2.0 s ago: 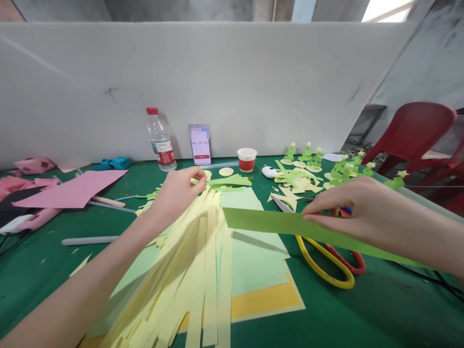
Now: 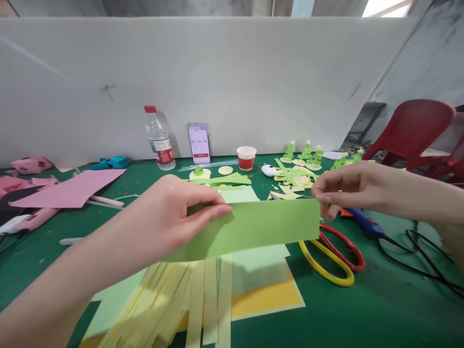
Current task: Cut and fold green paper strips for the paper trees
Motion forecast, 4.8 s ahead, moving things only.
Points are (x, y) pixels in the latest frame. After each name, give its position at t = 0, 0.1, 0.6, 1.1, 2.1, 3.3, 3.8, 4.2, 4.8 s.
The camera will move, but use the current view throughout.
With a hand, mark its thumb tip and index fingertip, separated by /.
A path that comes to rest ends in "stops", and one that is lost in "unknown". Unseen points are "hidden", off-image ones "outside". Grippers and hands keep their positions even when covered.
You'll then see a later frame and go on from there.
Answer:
wide folded green paper strip: (226, 230) (210, 228) (250, 274) (238, 252) (231, 210) (236, 210) (237, 209) (255, 223) (271, 234)
left hand: (229, 209)/(221, 226) (230, 210)/(224, 225) (255, 248)/(248, 275) (254, 227)/(238, 252) (231, 200)/(218, 214) (240, 202)/(238, 186) (252, 220)/(245, 186) (253, 198)/(256, 204) (275, 221)/(270, 219)
right hand: (311, 195)/(321, 208) (315, 185)/(321, 193) (276, 236)/(276, 252) (290, 224)/(294, 234) (318, 176)/(314, 175) (306, 178)/(342, 190) (323, 142)/(312, 169) (277, 200)/(271, 195) (272, 190)/(266, 191)

